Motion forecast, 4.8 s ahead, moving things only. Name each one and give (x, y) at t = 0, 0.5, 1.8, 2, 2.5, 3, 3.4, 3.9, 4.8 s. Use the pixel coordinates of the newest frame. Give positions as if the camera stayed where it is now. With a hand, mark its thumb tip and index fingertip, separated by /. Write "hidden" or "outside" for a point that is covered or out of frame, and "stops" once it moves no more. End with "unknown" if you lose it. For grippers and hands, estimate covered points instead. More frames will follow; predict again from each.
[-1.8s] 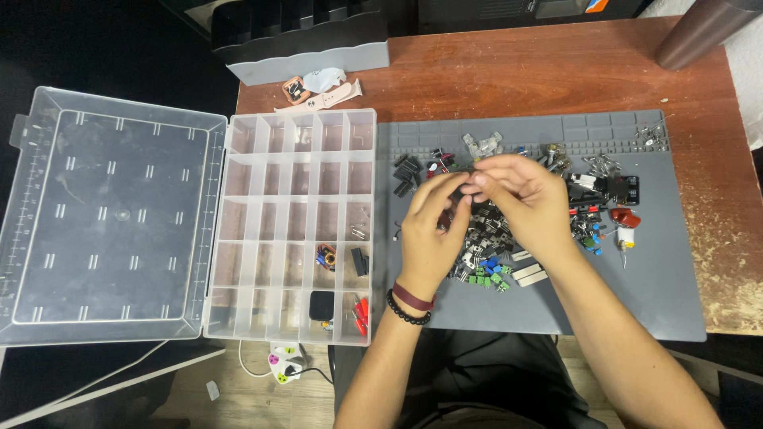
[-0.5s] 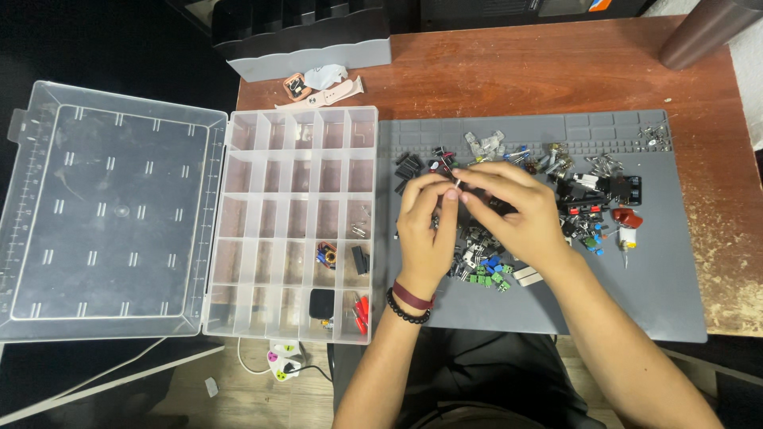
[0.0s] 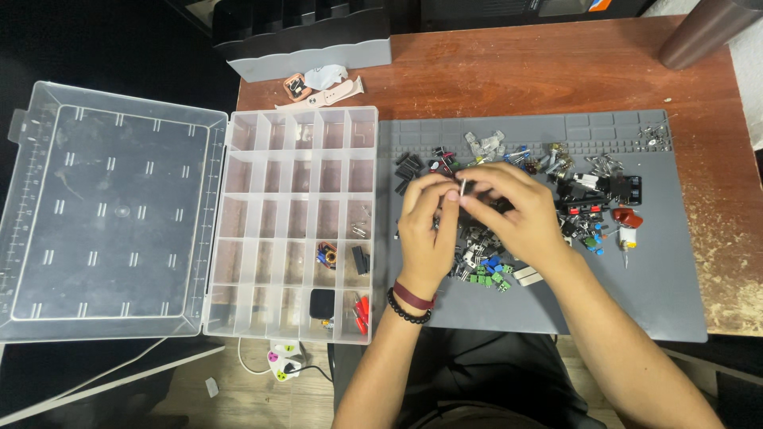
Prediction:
left hand: (451, 192)/(461, 191) (463, 195)/(468, 182) (471, 199)/(475, 178) (469, 196)/(472, 175) (452, 189)/(462, 185) (464, 192)/(469, 178) (465, 194)/(470, 189) (452, 189)/(464, 195) (453, 190)/(459, 180)
right hand: (462, 198)/(459, 175) (467, 194)/(462, 185) (475, 183)/(473, 180) (474, 187)/(468, 186) (465, 200)/(465, 181) (474, 183)/(470, 180) (476, 179)/(473, 198) (471, 192)/(464, 186) (470, 189)/(463, 183)

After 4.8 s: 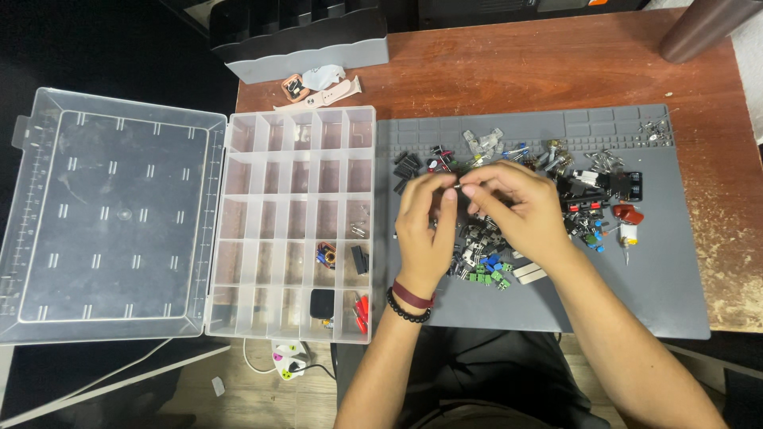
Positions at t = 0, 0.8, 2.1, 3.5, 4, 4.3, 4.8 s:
left hand: (449, 189)/(455, 178) (463, 192)/(467, 183) (449, 188)/(455, 185) (454, 200)/(456, 221) (459, 197)/(468, 205) stops
right hand: (467, 188)/(459, 182) (479, 173)/(472, 195) (467, 190)/(458, 181) (590, 152)/(589, 145) (625, 161)/(612, 134) (599, 169)/(583, 152) (600, 167)/(592, 160)

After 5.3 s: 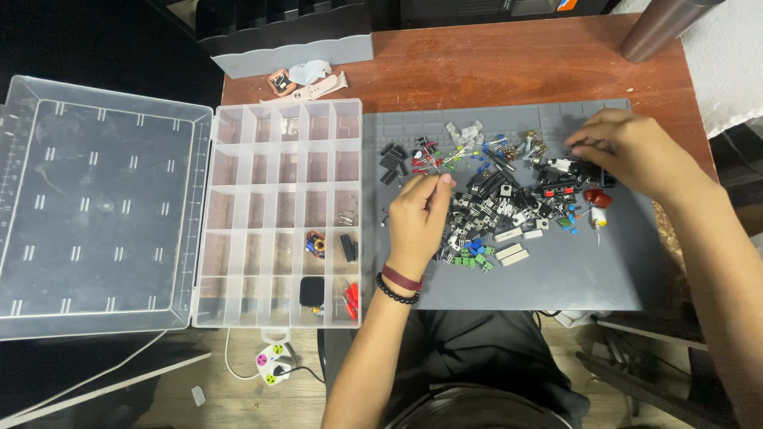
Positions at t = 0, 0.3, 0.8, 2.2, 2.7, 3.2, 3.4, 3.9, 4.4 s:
thin silver metal pin: hidden (573, 148) (485, 107) (471, 113) (472, 114) (467, 122) (469, 113) (477, 114) (475, 114)
left hand: (444, 181)/(453, 189) (445, 180)/(454, 189) (439, 174)/(447, 183) (459, 113)/(464, 109) (472, 119)/(474, 104) (459, 116)/(463, 130) (462, 111)/(467, 116) (468, 118)/(471, 113) (469, 117)/(470, 105)
right hand: (577, 153)/(568, 145) (581, 152)/(576, 149) (488, 115)/(483, 99) (478, 122)/(484, 100) (480, 110)/(476, 119) (469, 129)/(464, 116) (474, 116)/(467, 112) (481, 110)/(476, 115) (482, 111)/(475, 121)

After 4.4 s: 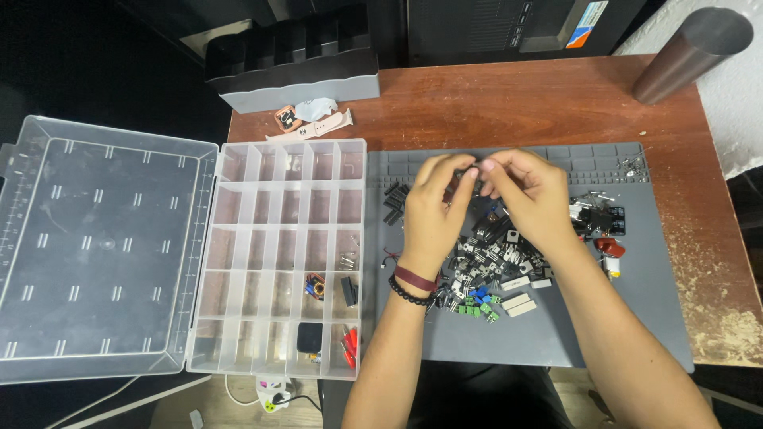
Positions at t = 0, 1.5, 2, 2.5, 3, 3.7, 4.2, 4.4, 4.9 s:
left hand: (472, 171)/(473, 158) (466, 169)/(472, 178) (477, 175)/(481, 163) (463, 168)/(474, 172) (476, 172)/(481, 162) (470, 172)/(470, 190) (475, 170)/(476, 187) (467, 172)/(471, 167) (477, 173)/(481, 167)
right hand: (486, 162)/(479, 172) (474, 178)/(474, 167) (492, 160)/(489, 144) (481, 170)/(479, 161) (491, 158)/(483, 170) (478, 179)/(478, 162) (483, 185)/(479, 167) (489, 166)/(477, 156) (484, 164)/(486, 164)

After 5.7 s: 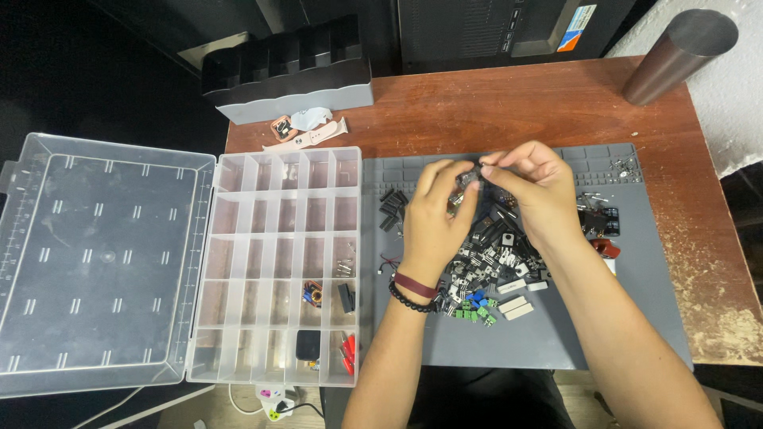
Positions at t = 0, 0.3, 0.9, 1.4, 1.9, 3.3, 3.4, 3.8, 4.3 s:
thin silver metal pin: (480, 168) (475, 175) (475, 176) (462, 181) (473, 168) (474, 161) (476, 162) (478, 168) (468, 172)
left hand: (475, 183)/(472, 166) (472, 183)/(468, 165) (475, 183)/(478, 173) (454, 177)/(458, 193) (466, 180)/(468, 164) (467, 176)/(464, 160) (474, 181)/(472, 162) (471, 185)/(481, 161) (464, 178)/(467, 169)
right hand: (481, 168)/(497, 162) (491, 162)/(493, 146) (476, 171)/(484, 175) (462, 187)/(463, 171) (476, 168)/(470, 163) (481, 169)/(479, 160) (477, 168)/(476, 163) (473, 175)/(476, 169) (468, 178)/(471, 167)

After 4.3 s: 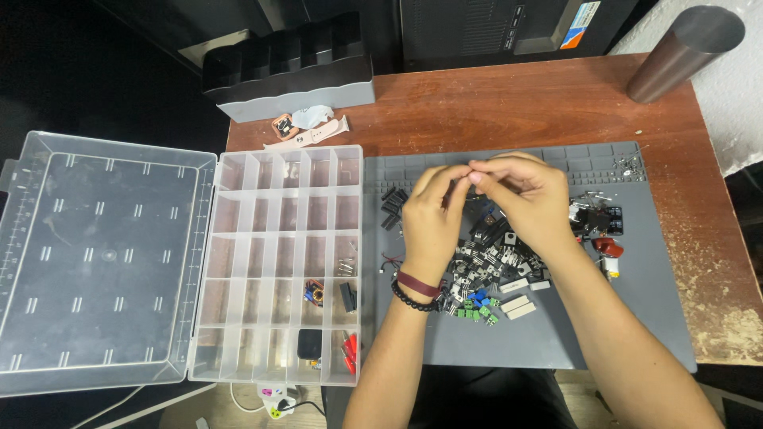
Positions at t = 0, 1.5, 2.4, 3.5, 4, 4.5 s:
left hand: (466, 176)/(470, 168) (446, 175)/(457, 162) (457, 173)/(460, 177) (478, 180)/(477, 171) (462, 173)/(467, 171) (464, 173)/(470, 169)
right hand: (470, 176)/(473, 165) (486, 172)/(487, 166) (468, 188)/(465, 171) (477, 166)/(484, 176) (471, 175)/(470, 167) (494, 155)/(478, 162)

